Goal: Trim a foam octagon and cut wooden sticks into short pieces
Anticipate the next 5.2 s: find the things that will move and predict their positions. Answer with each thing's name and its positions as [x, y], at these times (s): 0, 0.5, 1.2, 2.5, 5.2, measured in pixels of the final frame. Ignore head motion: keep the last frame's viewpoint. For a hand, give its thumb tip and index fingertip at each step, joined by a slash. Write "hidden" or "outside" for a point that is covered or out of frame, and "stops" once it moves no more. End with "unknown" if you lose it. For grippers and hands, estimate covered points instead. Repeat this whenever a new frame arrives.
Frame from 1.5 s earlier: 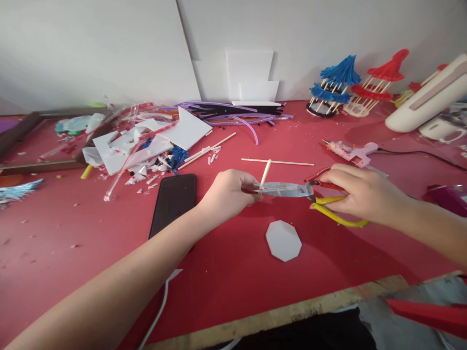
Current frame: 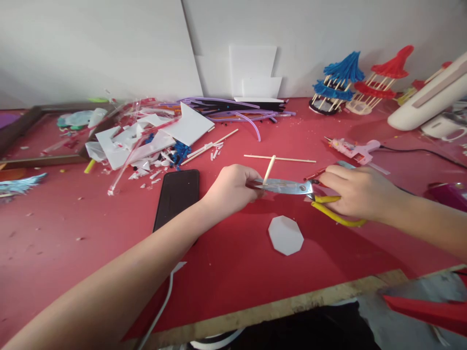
scissors with red and yellow handles: [309, 190] [307, 187] [313, 178] [305, 172] [305, 170]
wooden stick: [269, 171] [268, 165] [268, 154] [264, 126] [277, 134]
short wooden stick piece: hidden hidden [262, 182] hidden [244, 179]
left hand: [260, 194]/[265, 192] [262, 192]/[264, 191] [266, 187]/[265, 182] [259, 157]/[257, 149] [242, 178]/[235, 177]
right hand: [315, 195]/[333, 198] [310, 195]/[322, 190] [312, 193]/[318, 191] [299, 187]/[306, 186] [299, 188]/[309, 190]

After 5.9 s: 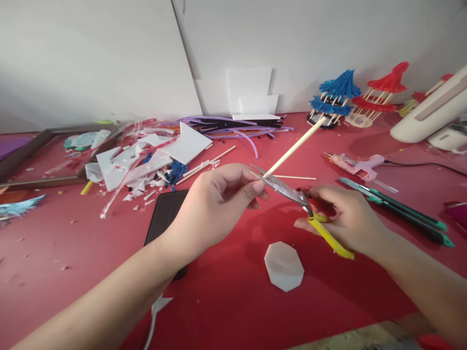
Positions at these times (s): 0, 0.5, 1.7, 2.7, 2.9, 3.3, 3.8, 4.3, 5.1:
scissors with red and yellow handles: [304, 202] [307, 211] [312, 215] [306, 215] [309, 218] [311, 221] [314, 234] [305, 215] [320, 227]
wooden stick: [293, 150] [317, 174] [335, 184] [325, 182] [334, 185] [338, 189] [353, 212] [314, 172] [351, 195]
left hand: [265, 185]/[268, 193] [275, 207]/[287, 212] [253, 219]/[288, 221] [256, 221]/[285, 220] [257, 217]/[287, 221] [256, 224]/[295, 230] [281, 241]/[295, 281] [272, 204]/[275, 210] [290, 232]/[301, 266]
right hand: [296, 221]/[301, 201] [296, 228]/[314, 218] [299, 228]/[317, 215] [292, 226]/[302, 215] [292, 232]/[308, 214] [303, 227]/[318, 221] [310, 233]/[321, 224] [288, 231]/[305, 228] [314, 230]/[327, 226]

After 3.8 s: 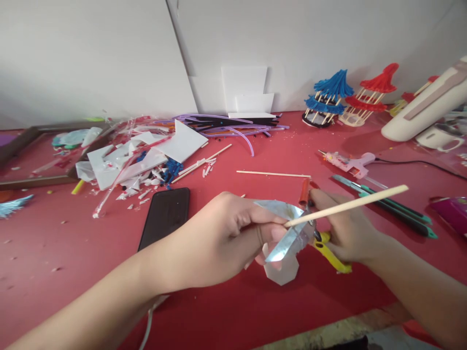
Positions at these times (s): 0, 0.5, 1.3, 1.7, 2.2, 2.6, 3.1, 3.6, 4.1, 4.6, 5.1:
scissors with red and yellow handles: [308, 229] [299, 212] [313, 223] [314, 216] [307, 198] [298, 194] [295, 198] stops
wooden stick: [343, 207] [307, 169] [341, 190] [337, 178] [263, 116] [264, 151] [281, 208] [283, 215] [280, 217] [282, 217] [299, 191]
left hand: [275, 236]/[288, 274] [266, 201]/[270, 207] [284, 227]/[294, 259] [280, 222]/[297, 250] [242, 164]/[249, 180] [236, 173]/[237, 185] [254, 218]/[259, 225] [255, 228]/[262, 240] [256, 232]/[261, 239] [248, 227]/[259, 237] [269, 197]/[278, 211]
right hand: [304, 229]/[314, 220] [283, 227]/[300, 224] [307, 225]/[320, 222] [307, 223]/[322, 221] [300, 222]/[303, 198] [306, 206]/[311, 199] [301, 218]/[288, 210] [292, 222]/[285, 223] [291, 223]/[287, 226] [292, 222]/[288, 226] [310, 207]/[297, 206]

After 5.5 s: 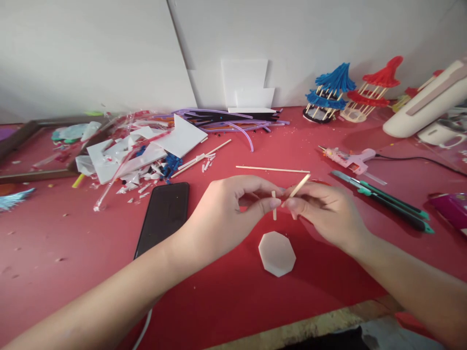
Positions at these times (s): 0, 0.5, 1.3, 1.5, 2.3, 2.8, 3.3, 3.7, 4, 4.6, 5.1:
scissors with red and yellow handles: [290, 192] [290, 192] [290, 192] [290, 192] [290, 192] [290, 192] [296, 193] [299, 194] [325, 196] [312, 209] [310, 209]
wooden stick: [296, 190] [278, 200] [270, 206] [274, 198] [263, 206] [264, 208] [269, 210] [265, 207] [266, 207] stops
short wooden stick piece: [274, 205] [270, 201] [265, 187] [259, 202] [262, 202] [263, 204] [270, 216] [266, 213] [266, 213] hidden hidden
left hand: [277, 200]/[283, 202] [267, 207]/[271, 207] [265, 181]/[264, 185] [261, 194]/[261, 199] [258, 208]/[262, 208] [265, 211]/[265, 213] [267, 214]/[266, 217] [265, 213]/[263, 217] [264, 213]/[263, 216] [262, 217]/[263, 218] [262, 218]/[263, 217]
right hand: [283, 201]/[283, 202] [271, 210]/[270, 196] [273, 205]/[270, 198] [273, 203]/[272, 196] [263, 211]/[260, 211] [262, 209]/[262, 212] [309, 198]/[305, 186] [320, 202]/[318, 191] [321, 219]/[334, 193] [314, 224]/[327, 203] [314, 220]/[324, 202]

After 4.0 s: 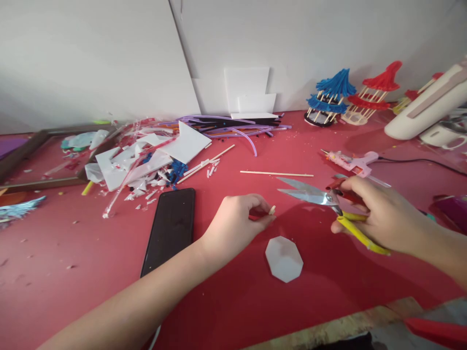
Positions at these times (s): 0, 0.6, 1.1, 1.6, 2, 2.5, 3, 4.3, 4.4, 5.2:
scissors with red and yellow handles: [331, 200] [318, 213] [316, 213] [314, 212] [315, 212] [329, 148] [303, 194] [305, 201] [306, 202] [312, 206]
wooden stick: [272, 211] [273, 212] [274, 213] [273, 212] [273, 211] [293, 113] [266, 169] [288, 190] [289, 192] [295, 198]
short wooden stick piece: [272, 217] hidden hidden hidden hidden [248, 201] hidden hidden hidden hidden
left hand: [270, 218]/[269, 220] [268, 222]/[269, 222] [268, 223]/[269, 221] [265, 223]/[267, 223] [270, 221]/[268, 222] [247, 204]/[245, 205] [264, 184]/[263, 183] [265, 202]/[283, 206] [259, 204]/[281, 206] [261, 212]/[286, 214]
right hand: [327, 222]/[339, 196] [320, 227]/[332, 206] [320, 224]/[330, 205] [315, 225]/[327, 210] [316, 219]/[335, 212] [314, 165]/[337, 178] [292, 209]/[318, 202] [291, 216]/[306, 205] [293, 215]/[308, 203] [298, 217]/[318, 209]

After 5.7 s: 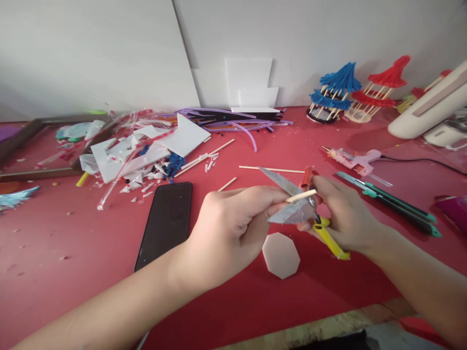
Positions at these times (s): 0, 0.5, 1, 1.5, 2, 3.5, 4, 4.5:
scissors with red and yellow handles: [312, 207] [311, 205] [314, 209] [299, 192] [292, 192] stops
wooden stick: [298, 197] [296, 197] [300, 199] [236, 137] [285, 205] hidden hidden hidden
long wooden stick: [213, 153] [213, 153] [213, 153] [213, 153] [213, 153] hidden [223, 71] [281, 147]
left hand: [257, 214]/[293, 214] [254, 216]/[290, 222] [283, 209]/[291, 234] [234, 146]/[241, 160] [260, 210]/[261, 220] [244, 223]/[263, 224] [232, 186]/[231, 191] [237, 191]/[234, 194]
right hand: [295, 218]/[316, 205] [296, 218]/[317, 203] [299, 223]/[317, 207] [302, 205]/[315, 199] [293, 214]/[286, 209] unknown

